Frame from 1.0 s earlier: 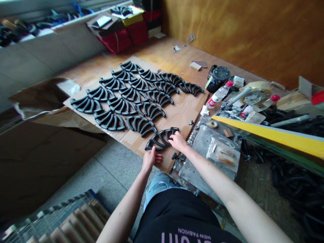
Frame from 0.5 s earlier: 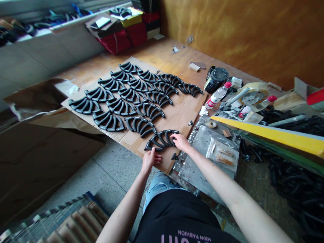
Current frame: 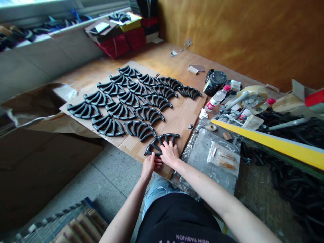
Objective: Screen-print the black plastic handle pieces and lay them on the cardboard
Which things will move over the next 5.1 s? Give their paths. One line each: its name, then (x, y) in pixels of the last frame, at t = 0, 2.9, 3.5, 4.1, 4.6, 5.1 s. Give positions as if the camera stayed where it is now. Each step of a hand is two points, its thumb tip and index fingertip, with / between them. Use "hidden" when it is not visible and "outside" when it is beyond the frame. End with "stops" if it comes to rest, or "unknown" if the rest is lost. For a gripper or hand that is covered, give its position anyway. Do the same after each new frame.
yellow-edged screen-printing frame: (278, 143) (278, 143) (278, 143) (294, 163) (285, 203) (229, 175)
bunch of black plastic handles: (161, 143) (190, 104) stops
curved black plastic handle: hidden (296, 200) (273, 180) hidden hidden hidden
left hand: (154, 152)/(158, 158) (178, 153)/(172, 152) (188, 146)/(185, 145) (211, 131)/(208, 130) (222, 150)/(214, 149) (201, 158)/(195, 148)
right hand: (161, 155)/(161, 150) (261, 187)/(255, 180) (225, 162)/(225, 156) (214, 162)/(215, 149) (269, 164)/(269, 156) (238, 146)/(237, 144)

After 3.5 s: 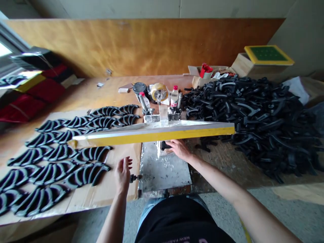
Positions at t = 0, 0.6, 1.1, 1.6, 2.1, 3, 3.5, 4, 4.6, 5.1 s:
yellow-edged screen-printing frame: (159, 130) (164, 127) (166, 156) (167, 157) (166, 158) (164, 129) (160, 127) (160, 127) (164, 140) (167, 158)
small ink-covered squeegee: hidden hidden hidden (166, 129) (167, 147) hidden hidden hidden hidden (166, 130)
curved black plastic handle: (168, 145) hidden hidden hidden hidden (164, 147) (126, 162) (124, 169) stops
left hand: (127, 159)/(130, 159) (117, 140)/(123, 139) (124, 150)/(134, 149) (143, 161)/(142, 154) (143, 161)/(142, 156) (119, 131)/(131, 129) (133, 158)/(136, 168) unknown
right hand: (169, 148)/(166, 144) (159, 155)/(156, 144) (191, 130)/(190, 124) (168, 131)/(167, 130) (169, 148)/(167, 151) (176, 141)/(177, 133) (193, 153)/(188, 150) (173, 148)/(169, 146) (172, 140)/(171, 134) (165, 132)/(164, 129)

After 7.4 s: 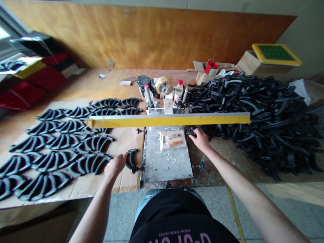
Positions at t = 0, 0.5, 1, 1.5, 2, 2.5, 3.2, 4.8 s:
yellow-edged screen-printing frame: (170, 119) (172, 117) (171, 146) (171, 150) (171, 151) (171, 145) (161, 122) (171, 150)
small ink-covered squeegee: hidden hidden hidden (168, 125) (169, 140) (192, 106) hidden hidden
curved black plastic handle: (192, 133) (168, 139) hidden hidden hidden hidden (130, 156) hidden
left hand: (129, 150)/(130, 156) (127, 120)/(137, 120) (132, 139)/(141, 139) (146, 152)/(145, 146) (146, 152)/(145, 147) (130, 135)/(139, 135) (133, 159)/(139, 163) (136, 141)/(143, 140)
right hand: (191, 136)/(191, 135) (168, 145)/(164, 139) (196, 124)/(195, 121) (169, 129)/(168, 128) (172, 140)/(168, 141) (189, 111)/(189, 106) (186, 145)/(183, 144) (190, 123)/(190, 119)

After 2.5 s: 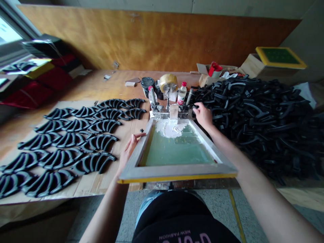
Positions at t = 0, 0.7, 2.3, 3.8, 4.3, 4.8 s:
yellow-edged screen-printing frame: (175, 146) (165, 123) (175, 151) (175, 136) (173, 122) (173, 122)
curved black plastic handle: hidden (133, 156) hidden hidden (124, 163) (124, 163)
curved black plastic handle: hidden hidden hidden hidden (154, 152) (120, 168)
left hand: (136, 135)/(144, 136) (137, 159)/(143, 163) (141, 141)/(147, 141) (133, 127)/(143, 127) (158, 152)/(163, 157) (124, 170)/(123, 179)
right hand: (192, 113)/(192, 108) (189, 146)/(186, 146) (193, 125)/(193, 121) (193, 118)/(192, 115) (167, 155)/(166, 153) (212, 133)/(209, 131)

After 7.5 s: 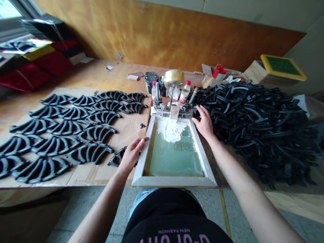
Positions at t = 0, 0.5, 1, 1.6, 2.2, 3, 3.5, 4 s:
yellow-edged screen-printing frame: (174, 150) (172, 148) (172, 148) (183, 118) (184, 114) stops
small ink-covered squeegee: (195, 111) (173, 135) (174, 135) hidden hidden hidden hidden hidden
curved black plastic handle: (136, 149) (136, 149) (136, 149) (136, 149) (136, 149) (134, 150) (127, 144) (128, 144)
curved black plastic handle: (128, 153) (128, 153) (128, 153) (128, 153) (128, 153) (128, 153) (121, 150) (122, 148)
curved black plastic handle: hidden hidden hidden (174, 137) (175, 138) (108, 176) (111, 168) (109, 169)
left hand: (146, 139)/(148, 138) (150, 147)/(147, 142) (150, 146)/(147, 141) (141, 112)/(147, 113) (166, 151)/(170, 153) (108, 171)/(120, 175) (114, 166)/(123, 170) (114, 166)/(122, 171)
right hand: (194, 119)/(196, 108) (176, 135)/(174, 136) (174, 137)/(171, 136) (185, 131)/(185, 129) (175, 145)/(176, 145) (132, 154)/(131, 154) (125, 154)/(126, 149) (123, 167)/(118, 161)

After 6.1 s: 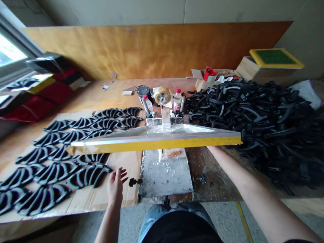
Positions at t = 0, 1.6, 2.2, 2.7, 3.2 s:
yellow-edged screen-printing frame: (162, 137) (164, 132) (165, 141) (167, 163) (167, 163)
small ink-covered squeegee: hidden hidden hidden (166, 132) (168, 153)
left hand: (121, 169)/(122, 169) (120, 134)/(126, 129) (125, 139)/(130, 136) (145, 163)/(141, 154) (144, 163)/(142, 157)
right hand: (190, 135)/(192, 132) (169, 146)/(170, 139) (192, 135)/(191, 129) (166, 135)/(164, 131) (168, 155)/(168, 158)

